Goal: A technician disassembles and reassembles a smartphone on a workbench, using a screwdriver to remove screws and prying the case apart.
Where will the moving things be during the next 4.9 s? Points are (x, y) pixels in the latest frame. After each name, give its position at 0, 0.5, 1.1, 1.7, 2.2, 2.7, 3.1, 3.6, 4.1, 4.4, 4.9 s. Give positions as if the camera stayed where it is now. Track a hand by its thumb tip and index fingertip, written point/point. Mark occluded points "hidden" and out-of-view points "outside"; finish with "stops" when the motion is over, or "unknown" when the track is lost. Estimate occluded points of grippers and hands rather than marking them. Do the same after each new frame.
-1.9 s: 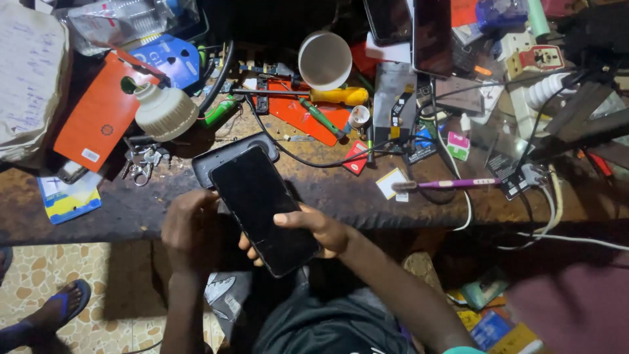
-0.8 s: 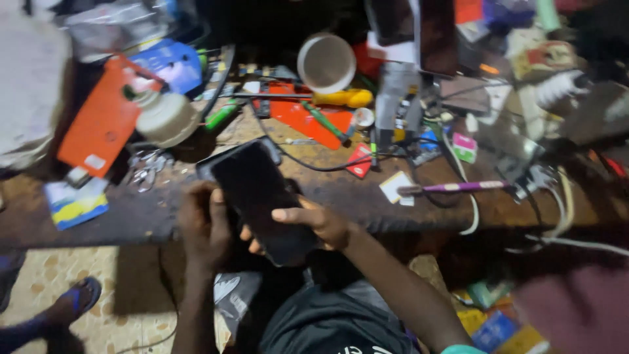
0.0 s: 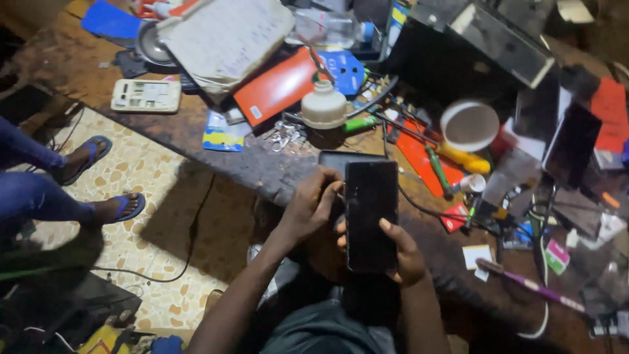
black smartphone: (371, 216) (373, 215) (372, 215) (372, 209) (373, 210) (386, 216) (360, 256) (322, 250) (360, 155) (375, 119) (368, 116)
left hand: (338, 182)/(341, 182) (337, 181)/(345, 180) (337, 183)/(343, 182) (338, 181)/(344, 179) (341, 178)/(347, 177) (315, 215)/(319, 211) (309, 272)/(327, 264) (313, 237)/(348, 232) (321, 98)/(399, 116) (342, 73)/(406, 92) (338, 66)/(405, 92)
right hand: (381, 222)/(350, 218) (386, 220)/(350, 220) (377, 223)/(348, 219) (360, 219)/(355, 216) (358, 222)/(352, 217) (374, 234)/(365, 193) (376, 277)/(356, 254) (376, 266)/(356, 242) (406, 183)/(399, 178) (396, 167)/(394, 162) (391, 165)/(387, 164)

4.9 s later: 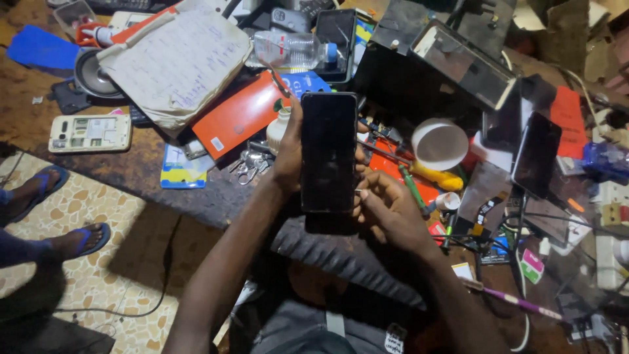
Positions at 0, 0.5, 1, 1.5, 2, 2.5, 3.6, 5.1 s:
left hand: (292, 101)/(364, 127) (297, 105)/(365, 127) (304, 104)/(364, 127) (306, 104)/(368, 124) (309, 103)/(372, 125) (317, 106)/(368, 115) (298, 105)/(345, 140) (305, 112)/(353, 130)
right hand: (360, 192)/(356, 191) (361, 192)/(358, 189) (360, 190)/(358, 189) (361, 191)/(360, 189) (361, 190)/(359, 189) (362, 188)/(361, 187) (366, 186)/(355, 190) (348, 196)/(350, 194)

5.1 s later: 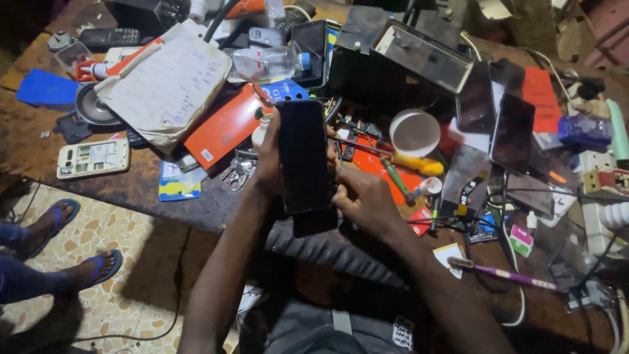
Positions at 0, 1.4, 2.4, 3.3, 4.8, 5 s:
black smartphone: (305, 156) (306, 151) (306, 150) (298, 148) (284, 146) (283, 146)
left hand: (281, 115)/(327, 126) (271, 112)/(337, 119) (268, 112)/(335, 117) (261, 106)/(328, 113) (243, 110)/(311, 111) (245, 110)/(312, 110)
right hand: (335, 190)/(338, 188) (343, 180)/(341, 177) (346, 174)/(345, 173) (318, 183)/(321, 190) (332, 185)/(335, 193) (327, 197)/(333, 195)

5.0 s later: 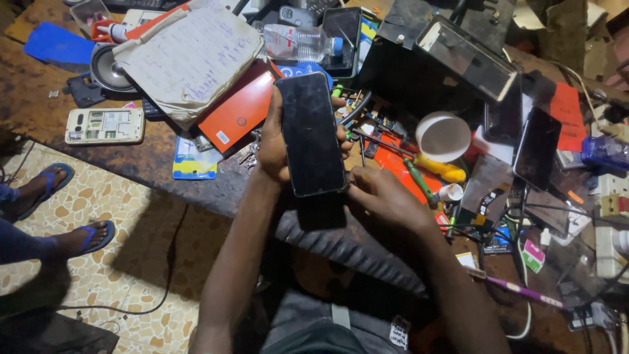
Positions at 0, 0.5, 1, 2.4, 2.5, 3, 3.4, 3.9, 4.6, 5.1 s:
black smartphone: (312, 135) (312, 134) (323, 126) (360, 221) (350, 204) (345, 153) (355, 123) (351, 134) (356, 137) (358, 143)
left hand: (276, 92)/(346, 100) (277, 91)/(349, 101) (281, 101)/(335, 89) (273, 248)/(267, 204) (331, 261)/(329, 215) (371, 183)/(353, 153) (371, 159)/(357, 118) (366, 175)/(351, 124) (371, 175)/(356, 123) (366, 166)/(362, 134)
right hand: (346, 191)/(351, 190) (343, 194)/(345, 175) (364, 162)/(354, 152) (432, 219)/(403, 196) (392, 245)/(395, 221) (361, 215)/(351, 208) (359, 188)/(355, 202) (353, 195)/(347, 203) (353, 194)/(351, 162) (353, 190)/(350, 143)

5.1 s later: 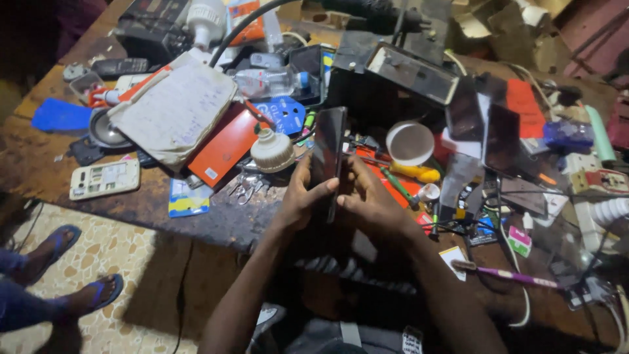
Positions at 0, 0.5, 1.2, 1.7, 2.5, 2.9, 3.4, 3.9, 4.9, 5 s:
black smartphone: (327, 159) (319, 154) (327, 159) (330, 159) (340, 163) (336, 165) (343, 168) (347, 175) (326, 154) (327, 154)
left hand: (338, 179)/(332, 152) (336, 175)/(326, 153) (346, 183)/(330, 154) (346, 174)/(330, 153) (357, 193)/(334, 152) (358, 194)/(336, 153) (357, 205)/(334, 162) (358, 214)/(336, 159) (311, 137)/(307, 131) (315, 133)/(314, 132)
right hand: (329, 201)/(321, 161) (329, 210)/(323, 171) (334, 210)/(326, 173) (333, 194)/(331, 166) (356, 174)/(351, 145) (362, 156)/(358, 120) (380, 139)/(374, 131) (367, 149)/(345, 139) (351, 184)/(336, 160) (357, 189)/(336, 167)

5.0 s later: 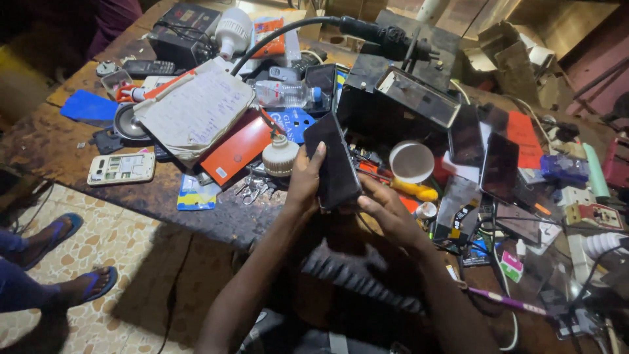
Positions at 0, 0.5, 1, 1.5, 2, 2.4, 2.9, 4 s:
black smartphone: (333, 161) (329, 162) (330, 168) (351, 164) (353, 166) (355, 166) (342, 173) (320, 160)
white ribbed plastic bottle: (281, 156) (281, 156) (281, 156) (281, 156) (287, 141) (293, 93) (291, 122) (291, 122)
left hand: (324, 142)/(323, 141) (327, 143)/(325, 141) (337, 153)/(322, 142) (303, 173)/(270, 135) (301, 162)/(285, 121) (308, 112)/(289, 70) (304, 159)/(292, 138) (340, 178)/(295, 129)
right hand: (359, 194)/(341, 173) (346, 199)/(329, 185) (340, 200)/(327, 185) (367, 180)/(354, 173) (369, 183)/(355, 170) (374, 182)/(358, 168) (357, 190)/(345, 174) (331, 220)/(324, 186)

